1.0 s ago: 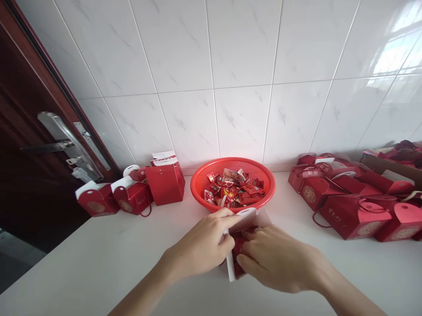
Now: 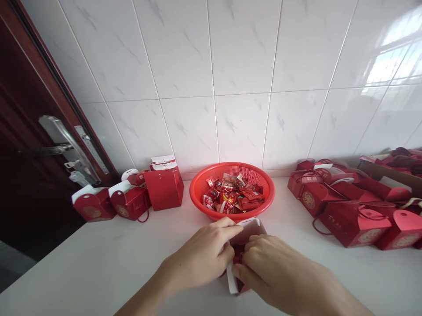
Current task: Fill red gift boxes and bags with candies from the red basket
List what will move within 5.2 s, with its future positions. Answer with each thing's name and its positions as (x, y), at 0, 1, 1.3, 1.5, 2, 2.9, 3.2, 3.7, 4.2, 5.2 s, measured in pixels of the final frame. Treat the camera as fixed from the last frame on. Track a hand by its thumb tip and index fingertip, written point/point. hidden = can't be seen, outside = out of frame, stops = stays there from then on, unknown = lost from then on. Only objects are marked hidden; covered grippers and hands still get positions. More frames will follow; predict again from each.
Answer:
red gift box with white label and Chinese characters: (241, 256) (250, 261) (253, 270) (251, 267) (251, 264) (242, 260) stops
left hand: (226, 246)/(249, 239) (229, 246)/(258, 226) (235, 252)/(265, 235) (235, 249)/(267, 229) (232, 246)/(261, 228) (220, 232)/(234, 233) (226, 229)/(232, 237) (228, 228)/(238, 236) (232, 237)/(250, 225) (230, 240)/(235, 234)
right hand: (239, 266)/(249, 293) (267, 273)/(280, 296) unknown

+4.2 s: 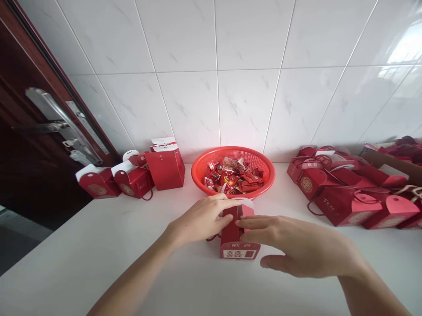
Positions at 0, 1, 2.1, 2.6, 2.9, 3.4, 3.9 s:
left hand: (232, 214)/(249, 205) (230, 217)/(234, 213) (228, 223)/(235, 207) (232, 234)/(230, 207) (233, 235)/(236, 220) (227, 218)/(231, 209) (224, 220)/(219, 226)
right hand: (264, 265)/(242, 255) (253, 270)/(240, 257) (257, 245)/(252, 243) (250, 225)/(258, 221) unknown

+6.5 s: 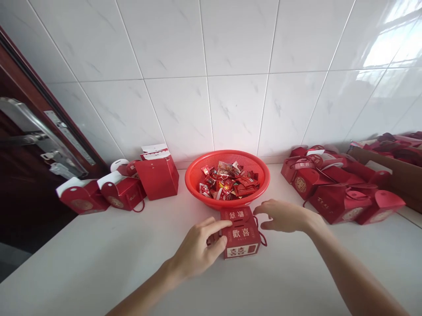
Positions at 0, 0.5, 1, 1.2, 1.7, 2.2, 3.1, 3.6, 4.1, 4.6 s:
red gift box with white label and Chinese characters: (240, 233) (242, 233) (244, 235) (244, 234) (245, 235) (244, 236) (239, 241) (236, 247) stops
left hand: (226, 234)/(232, 223) (225, 233)/(233, 222) (229, 235)/(234, 220) (223, 235)/(228, 220) (219, 231)/(221, 224) (209, 219)/(208, 225) (229, 238)/(236, 219) (229, 238)/(232, 226) (228, 237)/(232, 227) (233, 236)/(236, 222)
right hand: (264, 225)/(254, 219) (252, 210)/(262, 215) (247, 227)/(254, 223) (250, 227)/(257, 221) (251, 226)/(254, 223) (251, 228)/(253, 224) (232, 222)/(241, 231) (236, 227)/(239, 230) (234, 227)/(237, 225) (229, 222)/(247, 224)

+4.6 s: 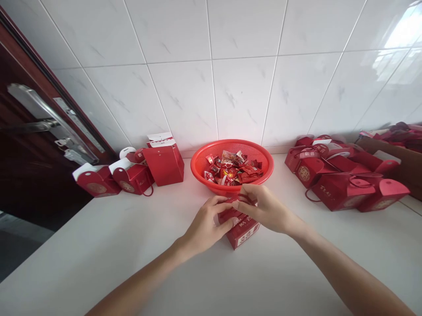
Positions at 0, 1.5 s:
red gift box with white label and Chinese characters: (239, 225) (261, 223)
left hand: (236, 218)/(240, 206) (228, 207)/(231, 195)
right hand: (233, 204)/(251, 206) (254, 185)/(265, 189)

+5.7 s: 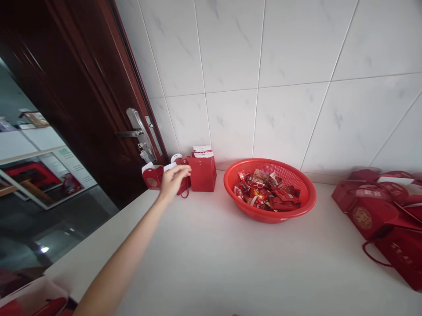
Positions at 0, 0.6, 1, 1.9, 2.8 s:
red gift box with white flaps and cord handles: (181, 181) (181, 193) (181, 203) (267, 243) (257, 248)

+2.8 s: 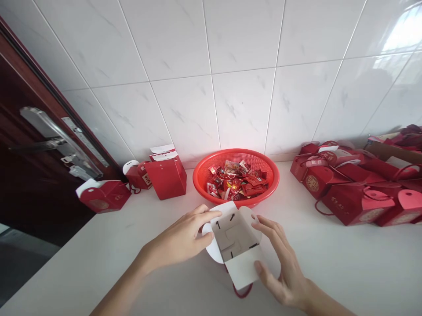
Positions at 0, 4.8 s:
left hand: (211, 231)/(223, 215) (226, 203)/(226, 197)

